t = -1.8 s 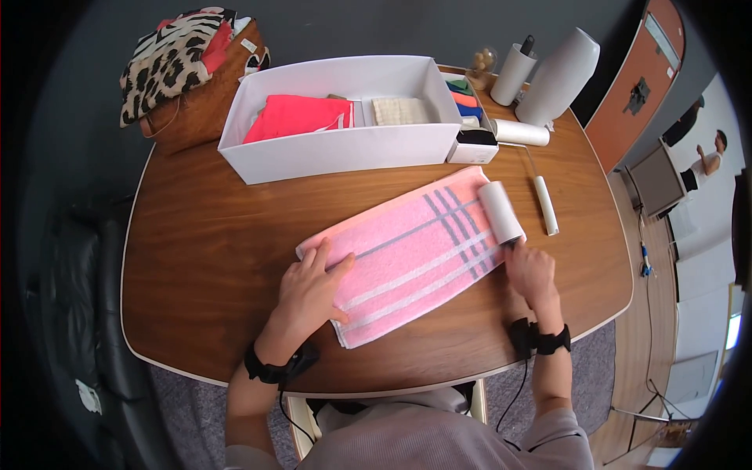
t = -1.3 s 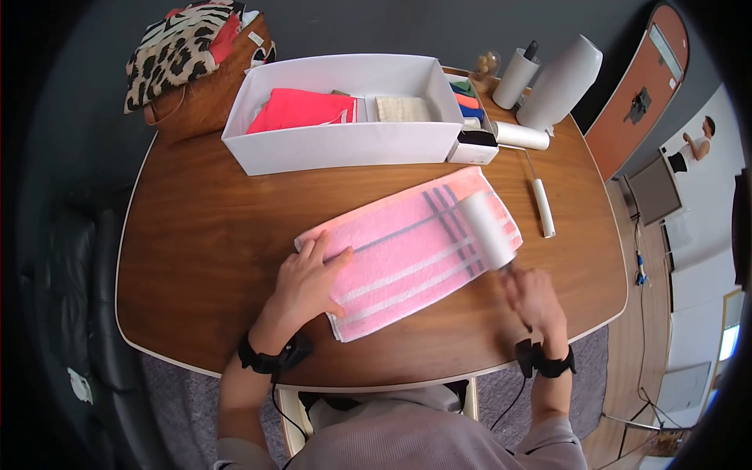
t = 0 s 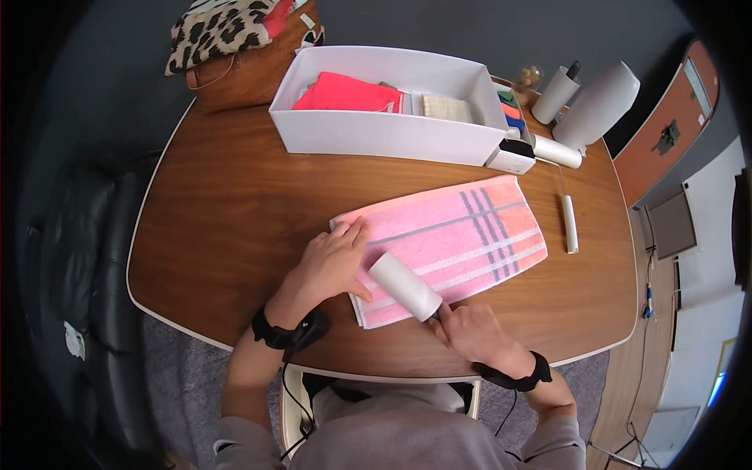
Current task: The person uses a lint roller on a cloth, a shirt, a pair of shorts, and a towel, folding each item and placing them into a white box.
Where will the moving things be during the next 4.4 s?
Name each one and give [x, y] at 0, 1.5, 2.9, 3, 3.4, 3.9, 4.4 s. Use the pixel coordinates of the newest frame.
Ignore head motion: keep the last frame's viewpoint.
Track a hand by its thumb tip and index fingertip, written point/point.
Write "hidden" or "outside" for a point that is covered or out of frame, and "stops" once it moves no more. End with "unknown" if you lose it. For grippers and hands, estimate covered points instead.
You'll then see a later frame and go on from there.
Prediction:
pink striped towel: [442, 250] [425, 258] [410, 275] [410, 275] [412, 278] [426, 266] [421, 265]
white lint roller with gray handle: [416, 295] [498, 270] [510, 216] [452, 247] [481, 226] [448, 241] [479, 219]
left hand: [364, 296]/[363, 228] [347, 243]/[352, 185] [370, 282]/[347, 243] [393, 315]/[365, 266] [385, 326]/[380, 267] [373, 299]/[403, 240] [367, 296]/[402, 240]
right hand: [434, 323]/[446, 311] [518, 292]/[511, 291] [514, 248]/[523, 246] [471, 278]/[479, 267] [490, 251]/[498, 251] [466, 266]/[477, 266] [488, 243]/[497, 246]

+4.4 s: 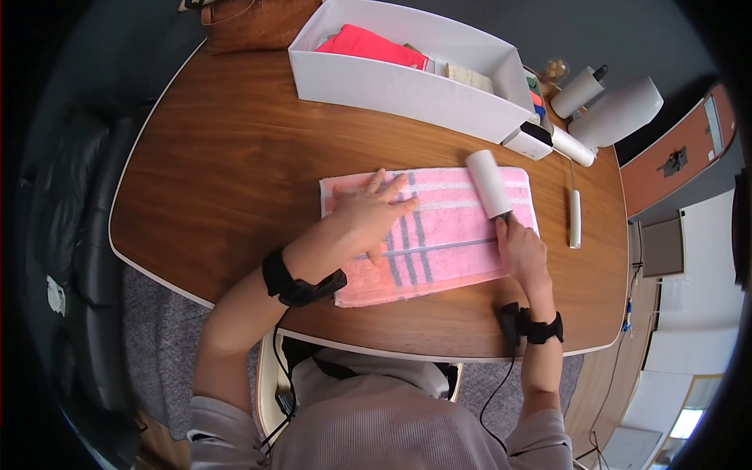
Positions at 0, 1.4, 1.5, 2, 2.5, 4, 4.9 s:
pink striped towel: [430, 234] [444, 214] [443, 216] [445, 214] [444, 231] [469, 209] [453, 212]
white lint roller with gray handle: [493, 195] [579, 223] [543, 200] [488, 184] [543, 203] [458, 187] [307, 163]
left hand: [368, 261]/[413, 204] [375, 236]/[421, 179] [379, 237]/[416, 171] [378, 232]/[351, 162] [358, 182]/[355, 157] [470, 214]/[473, 224] [304, 191]/[281, 194]
right hand: [501, 221]/[507, 226] [573, 242]/[567, 255] [545, 230]/[536, 248] [496, 207]/[500, 218] [551, 227]/[556, 215] [480, 245]/[480, 234] [442, 257]/[458, 197]

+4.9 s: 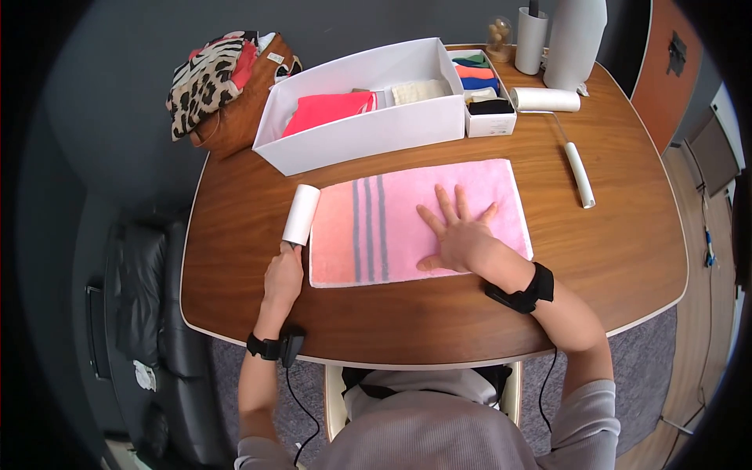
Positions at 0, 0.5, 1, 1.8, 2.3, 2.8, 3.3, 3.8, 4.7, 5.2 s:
pink striped towel: [419, 223] [412, 224] hidden hidden [409, 225] [409, 223] [412, 213] [415, 203] [414, 212] [413, 217]
white lint roller with gray handle: [297, 226] [378, 231] [304, 194] [287, 217] [316, 262] [331, 250] [340, 209] [358, 234] [373, 241] [312, 232]
left hand: [299, 247]/[287, 254] [353, 262]/[342, 256] [294, 222]/[284, 231] [277, 244]/[268, 256] [300, 287]/[288, 289] [307, 275]/[297, 282] [319, 230]/[309, 241] [336, 261]/[325, 262] [353, 272]/[338, 273] [304, 262]/[290, 270]

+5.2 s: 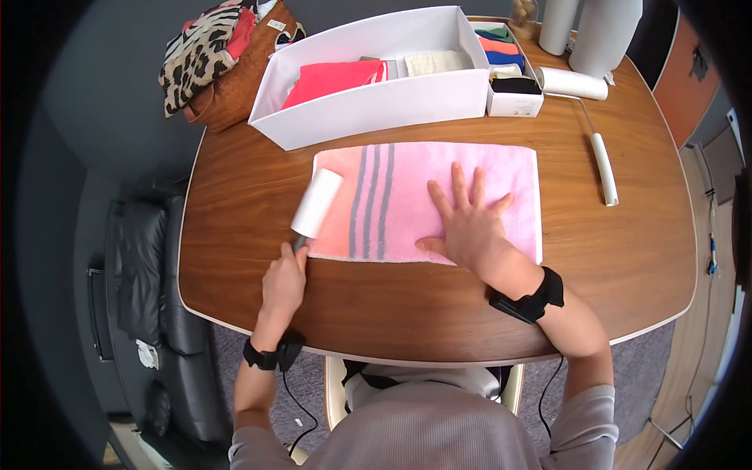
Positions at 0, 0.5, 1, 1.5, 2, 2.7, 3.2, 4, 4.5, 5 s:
pink striped towel: [425, 203] [431, 194] [427, 199] [423, 203] [427, 224] [409, 231] [414, 230] [423, 237] [416, 238] [416, 237]
white lint roller with gray handle: [313, 215] [340, 238] [298, 191] [370, 177] [359, 210] [351, 222] [337, 204] [381, 202] [360, 193] [418, 303]
left hand: [304, 249]/[289, 256] [320, 273]/[306, 277] [289, 233]/[278, 242] [357, 214]/[339, 222] [330, 249]/[312, 250] [324, 259]/[308, 260] [317, 236]/[302, 243] [350, 240]/[335, 243] [338, 221]/[322, 226] [380, 314]/[364, 303]

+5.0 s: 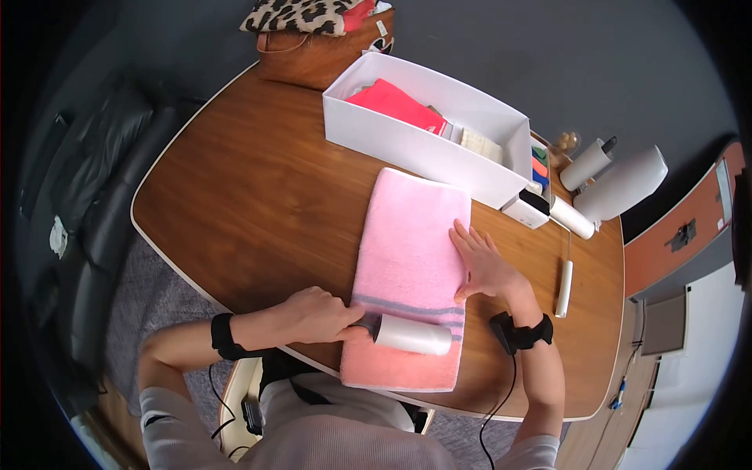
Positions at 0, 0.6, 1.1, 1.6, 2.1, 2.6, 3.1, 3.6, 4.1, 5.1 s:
pink striped towel: [410, 277] [409, 277] [409, 292] [410, 295] [409, 292] [412, 295] [414, 297] [415, 296] [414, 300] [404, 302]
white lint roller with gray handle: [399, 333] [395, 189] [376, 270] [352, 231] [373, 305] [349, 196] [410, 328] [401, 199] [433, 271] [421, 284]
left hand: [363, 329]/[346, 313] [368, 197]/[349, 197] [338, 283]/[317, 275] [317, 252]/[295, 248] [334, 314]/[315, 301] [321, 213]/[299, 213] [374, 337]/[351, 321] [375, 214]/[352, 210] [398, 283]/[379, 273] [385, 288]/[369, 274]
right hand: [459, 302]/[454, 229] [459, 304]/[450, 232] [467, 289]/[434, 232] [467, 287]/[435, 233] [468, 293]/[436, 235] [466, 295]/[436, 234] [466, 296]/[438, 235] [460, 294]/[468, 229] [456, 297]/[493, 240] [453, 295]/[491, 238]

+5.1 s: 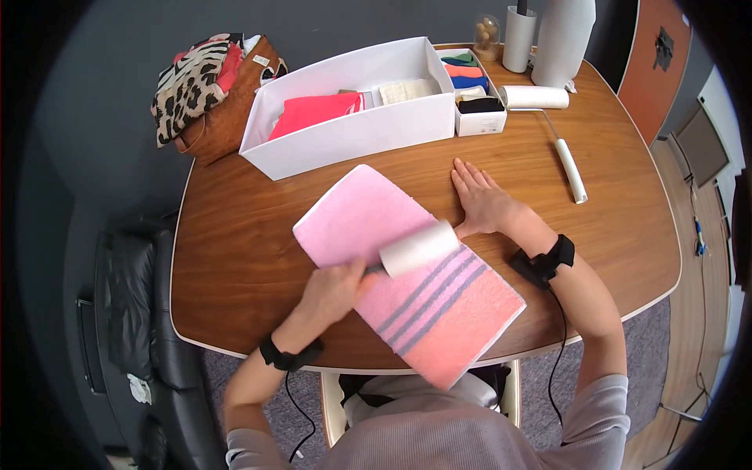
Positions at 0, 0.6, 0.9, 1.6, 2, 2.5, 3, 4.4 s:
pink striped towel: [408, 276] [410, 275] [423, 256] [438, 239] [438, 238] [438, 222] [442, 220] [428, 227]
white lint roller with gray handle: [407, 254] [329, 206] [332, 215] [324, 217] [319, 233] [310, 227] [315, 232] [399, 221]
left hand: [373, 277]/[355, 272] [313, 234]/[300, 240] [315, 244]/[302, 253] [310, 247]/[298, 256] [302, 268]/[292, 273] [300, 265]/[289, 272] [305, 269]/[292, 276] [378, 251]/[359, 251]
right hand: [450, 244]/[458, 169] [400, 306]/[402, 246] [459, 280]/[441, 227] [399, 287]/[371, 226] [395, 285]/[373, 222] [388, 264]/[380, 196] [389, 232]/[390, 188] [526, 267]/[503, 197]

